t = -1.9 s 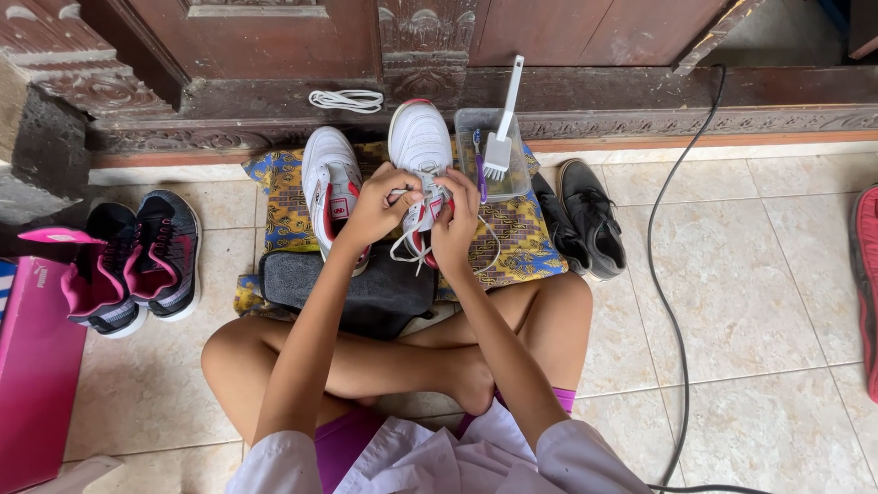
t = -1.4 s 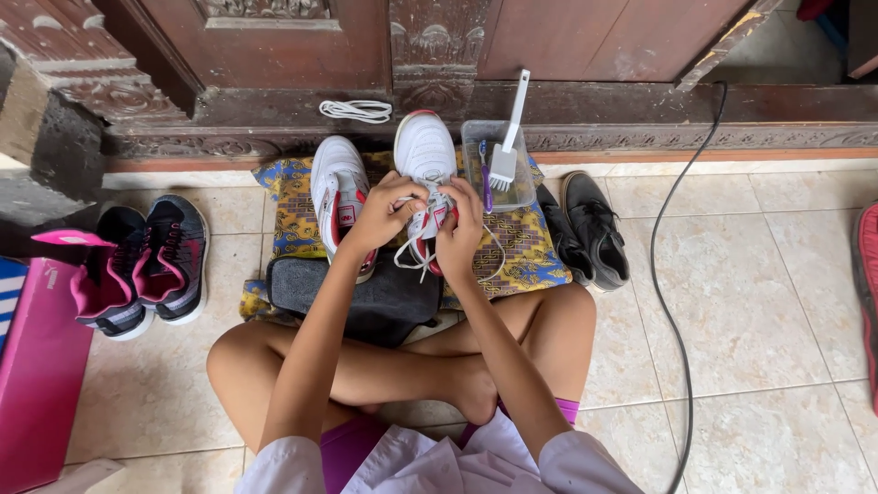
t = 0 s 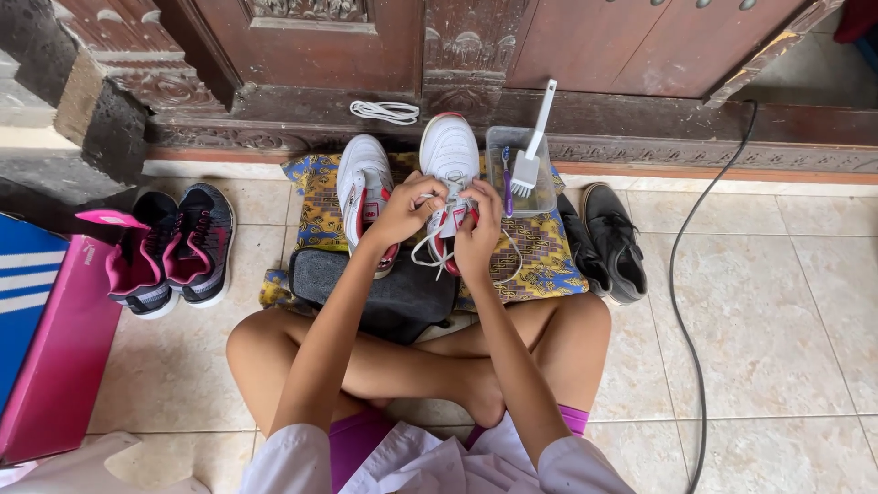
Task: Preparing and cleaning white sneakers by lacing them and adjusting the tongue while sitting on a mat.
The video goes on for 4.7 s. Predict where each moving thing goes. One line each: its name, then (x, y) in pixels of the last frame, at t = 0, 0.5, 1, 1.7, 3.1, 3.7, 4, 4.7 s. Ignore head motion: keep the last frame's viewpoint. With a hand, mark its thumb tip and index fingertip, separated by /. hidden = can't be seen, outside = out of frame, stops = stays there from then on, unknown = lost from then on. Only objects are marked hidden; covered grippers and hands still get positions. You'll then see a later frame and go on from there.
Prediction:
left hand: (448, 199)/(450, 205) (448, 198)/(449, 205) (448, 199)/(445, 206) (448, 199)/(446, 206) (457, 215)/(446, 207) (457, 206)/(445, 205) (453, 201)/(442, 204) (458, 206)/(438, 195)

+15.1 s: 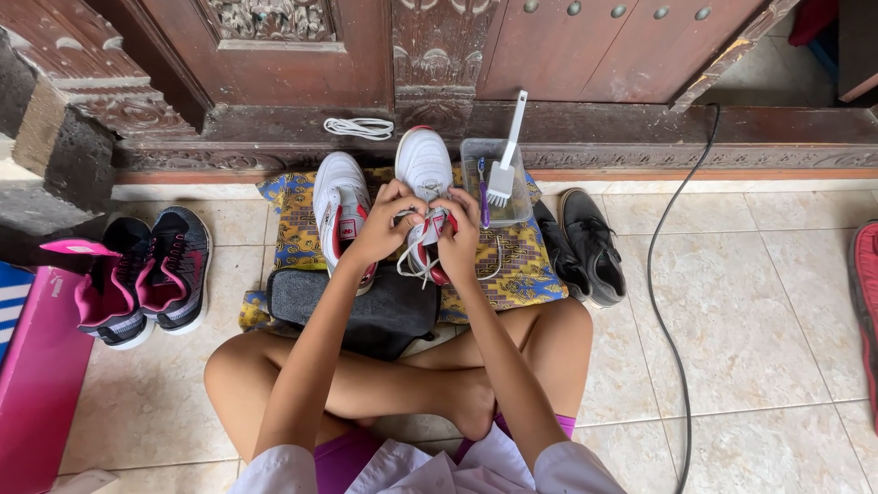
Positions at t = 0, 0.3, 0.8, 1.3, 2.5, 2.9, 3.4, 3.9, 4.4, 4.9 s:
left hand: (426, 215)/(425, 216) (425, 214)/(423, 217) (423, 214)/(423, 218) (422, 214)/(420, 219) (439, 232)/(426, 215) (433, 215)/(428, 215) stops
right hand: (453, 222)/(432, 205) (454, 223)/(431, 206) (454, 222)/(433, 204) (456, 222)/(434, 202) (453, 226)/(440, 206) (449, 226)/(434, 207) (450, 224)/(432, 207) (434, 227)/(429, 205) (435, 225)/(431, 209) (438, 217)/(433, 209)

